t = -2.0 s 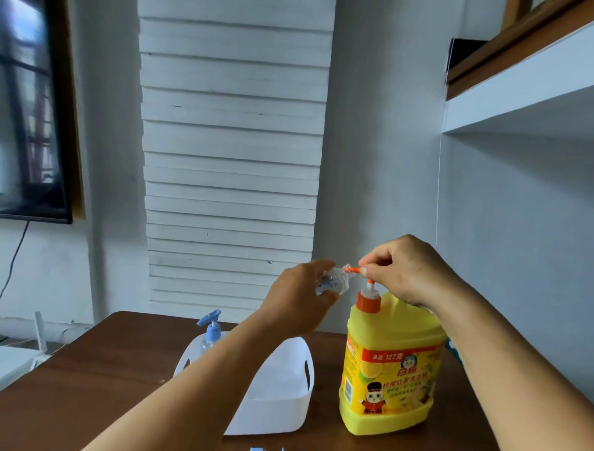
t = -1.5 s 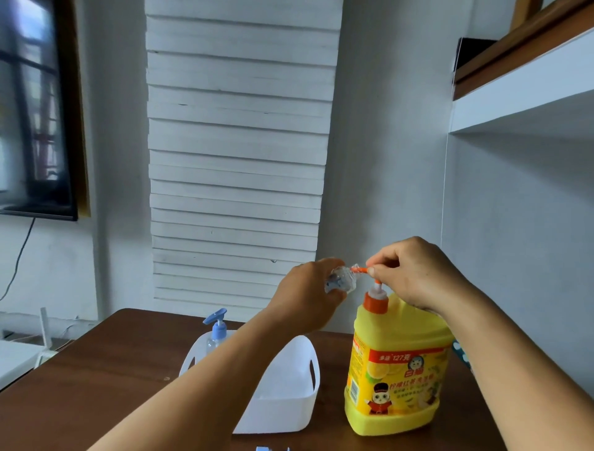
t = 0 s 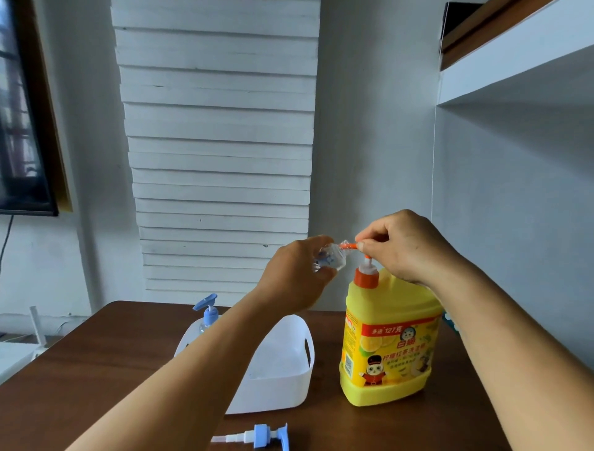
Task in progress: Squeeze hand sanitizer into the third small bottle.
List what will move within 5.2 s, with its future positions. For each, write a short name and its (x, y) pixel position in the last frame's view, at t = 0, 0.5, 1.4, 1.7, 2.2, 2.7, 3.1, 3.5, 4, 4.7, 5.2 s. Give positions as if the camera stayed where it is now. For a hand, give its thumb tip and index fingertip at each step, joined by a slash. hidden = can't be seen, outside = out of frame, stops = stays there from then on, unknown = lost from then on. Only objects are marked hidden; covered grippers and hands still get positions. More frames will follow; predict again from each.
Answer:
left hand: (337, 261)/(337, 238) (335, 263)/(339, 248) (337, 269)/(342, 257) (337, 267)/(341, 255) (338, 263)/(341, 249) (337, 264)/(342, 248) (336, 273)/(341, 256) (337, 275)/(341, 260) (338, 268)/(342, 251) (335, 273)/(339, 251) (337, 275)/(340, 254)
right hand: (362, 238)/(358, 246) (361, 245)/(360, 250) (361, 248)/(360, 255) (361, 246)/(357, 250) (363, 243)/(360, 249) (368, 242)/(362, 246) (361, 255)/(359, 262) (360, 253)/(355, 258) (361, 248)/(356, 251) (363, 250)/(359, 260) (357, 253)/(354, 253)

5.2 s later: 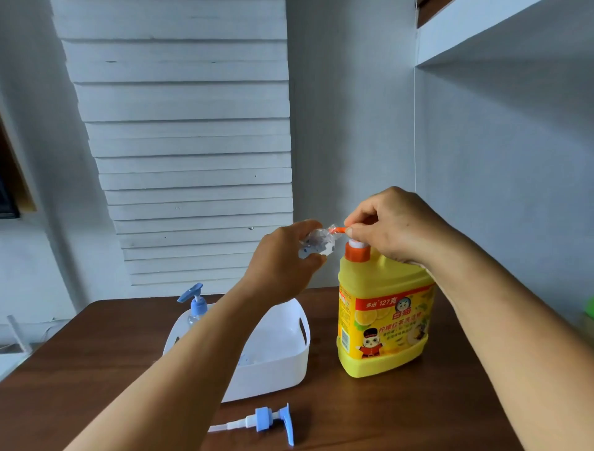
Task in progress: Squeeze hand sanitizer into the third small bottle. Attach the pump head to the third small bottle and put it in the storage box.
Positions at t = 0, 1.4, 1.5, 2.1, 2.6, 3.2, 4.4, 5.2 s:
small clear plastic bottle: (316, 243) (316, 234) (316, 235) (315, 234) (315, 240) (324, 248) (207, 408) (214, 434)
blue pump head with white tube: (264, 418) (264, 418) (264, 418) (264, 418) (264, 418) (264, 418) (257, 424) (243, 372)
left hand: (325, 250)/(327, 227) (326, 240)/(328, 218) (326, 240)/(328, 219) (326, 240)/(327, 218) (325, 247)/(325, 230) (339, 254)/(325, 234) (228, 412)/(211, 368) (239, 415)/(214, 371)
right hand: (345, 224)/(341, 225) (350, 213)/(345, 220) (350, 215)/(346, 221) (347, 213)/(345, 217) (348, 214)/(343, 219) (348, 209)/(342, 212) (256, 411)/(248, 381) (247, 368)/(236, 360)

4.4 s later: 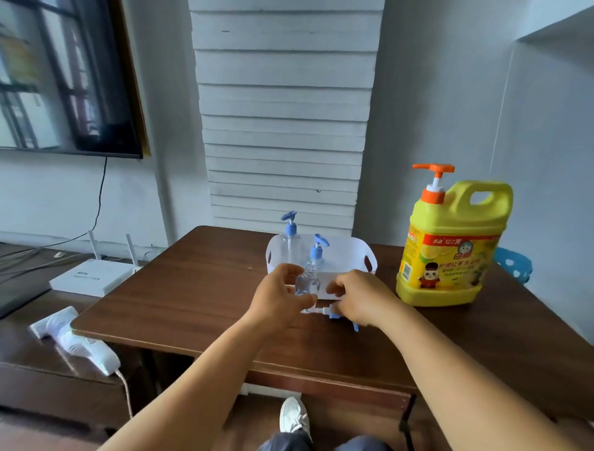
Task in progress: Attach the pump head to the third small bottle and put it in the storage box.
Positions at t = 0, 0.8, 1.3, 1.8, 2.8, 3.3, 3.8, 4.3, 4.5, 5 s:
small clear plastic bottle: (307, 284) (309, 303) (310, 305) (309, 303) (309, 307) (310, 307) (311, 308) (313, 309) (312, 307) (334, 245)
blue pump head with white tube: (333, 312) (335, 265) (318, 253) (320, 247) (310, 274) (311, 275) (313, 276) (314, 277) (312, 280) (344, 222)
left hand: (316, 295)/(304, 267) (323, 300)/(304, 272) (311, 263)/(311, 259) (320, 299)/(311, 281) (318, 300)/(310, 280) (318, 301)/(311, 282) (315, 302)/(311, 284) (318, 303)/(316, 288) (320, 302)/(316, 287) (326, 219)/(320, 211)
right hand: (332, 305)/(325, 287) (334, 268)/(327, 261) (313, 247)/(316, 239) (313, 243)/(316, 239) (299, 280)/(309, 281) (301, 279)/(309, 282) (298, 276)/(313, 276) (301, 278)/(310, 271) (306, 267)/(308, 261) (349, 198)/(347, 204)

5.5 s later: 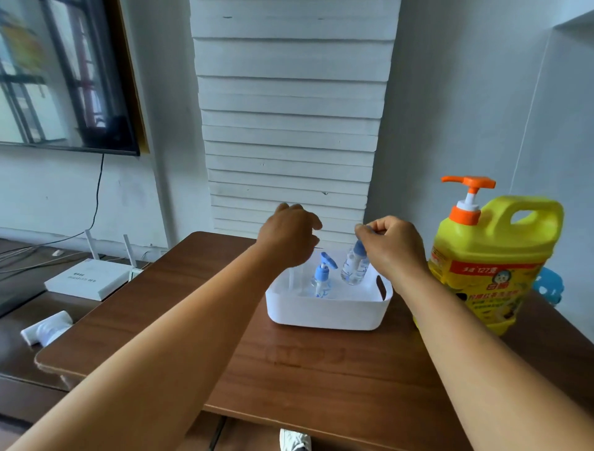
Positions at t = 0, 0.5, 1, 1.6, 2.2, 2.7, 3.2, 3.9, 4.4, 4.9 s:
small clear plastic bottle: (355, 267) (333, 276) hidden hidden (328, 274) (328, 274) (329, 274) (311, 266) (264, 243) (257, 239)
blue pump head with white tube: (361, 247) (337, 256) (334, 257) (332, 245) (330, 254) (330, 254) (331, 254) (313, 246) (266, 227) (260, 223)
white plastic storage box: (329, 297) (329, 297) (329, 297) (329, 297) (329, 297) (329, 297) (329, 297) (306, 283) (253, 253) (246, 247)
small clear bottle with blue pump: (321, 282) (321, 282) (321, 282) (318, 280) (312, 266) (310, 268) (310, 267) (290, 260) (243, 234) (238, 230)
tall clear bottle with blue pump: (297, 275) (288, 265) (287, 249) (286, 232) (286, 232) (286, 232) (286, 232) (271, 256) (227, 231) (223, 227)
left hand: (316, 233)/(320, 220) (287, 226)/(295, 224) (334, 226)/(332, 221) (332, 248)/(324, 260) (313, 243)/(313, 238) (312, 233)/(311, 229) (281, 225)/(265, 205) (247, 269)/(268, 264) (208, 239)/(219, 236) (205, 233)/(211, 225)
right hand: (360, 224)/(365, 237) (336, 241)/(338, 249) (332, 244)/(338, 256) (337, 250)/(331, 251) (337, 246)/(335, 248) (335, 240)/(337, 249) (365, 253)/(375, 231) (364, 273)/(367, 253) (307, 256)/(314, 236) (296, 246)/(305, 230)

